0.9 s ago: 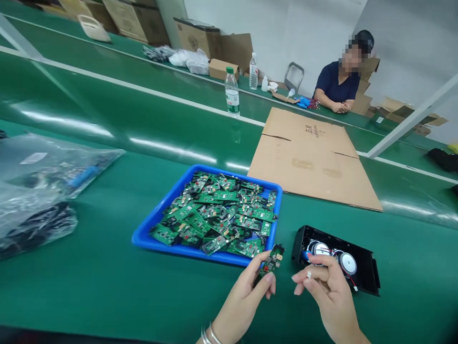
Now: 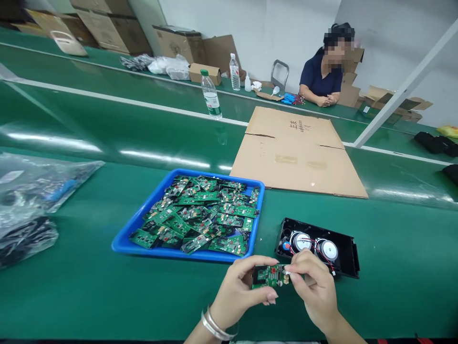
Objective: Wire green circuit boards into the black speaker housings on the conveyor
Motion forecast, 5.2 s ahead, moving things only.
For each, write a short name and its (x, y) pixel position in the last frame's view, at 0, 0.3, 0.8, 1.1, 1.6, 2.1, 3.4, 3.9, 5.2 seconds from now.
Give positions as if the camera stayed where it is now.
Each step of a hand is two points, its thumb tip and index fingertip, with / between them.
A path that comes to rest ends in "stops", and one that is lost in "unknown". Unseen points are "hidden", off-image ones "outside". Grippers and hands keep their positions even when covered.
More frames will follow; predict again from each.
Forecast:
green circuit board: (270, 276) (270, 275) (270, 282) (271, 280) (273, 288) (303, 287) (309, 257) (307, 259) (309, 247)
red battery wire with white plug: (288, 270) (281, 270) (277, 269) (277, 269) (292, 267) (306, 265) (305, 246) (305, 250) (306, 237)
thin speaker wire with white plug: (333, 270) (333, 270) (333, 270) (333, 270) (333, 270) (332, 269) (315, 252) (315, 255) (315, 250)
left hand: (280, 289)/(276, 265) (265, 266)/(279, 257) (275, 274)/(287, 263) (277, 270)/(284, 261) (281, 279)/(285, 266) (310, 297)/(304, 275) (314, 261)/(310, 250) (310, 263)/(314, 256) (314, 251)/(310, 240)
right hand: (292, 273)/(285, 276) (287, 272)/(278, 275) (282, 275)/(274, 279) (282, 275)/(273, 275) (284, 280)/(275, 282) (333, 271)/(323, 262) (321, 252)/(315, 256) stops

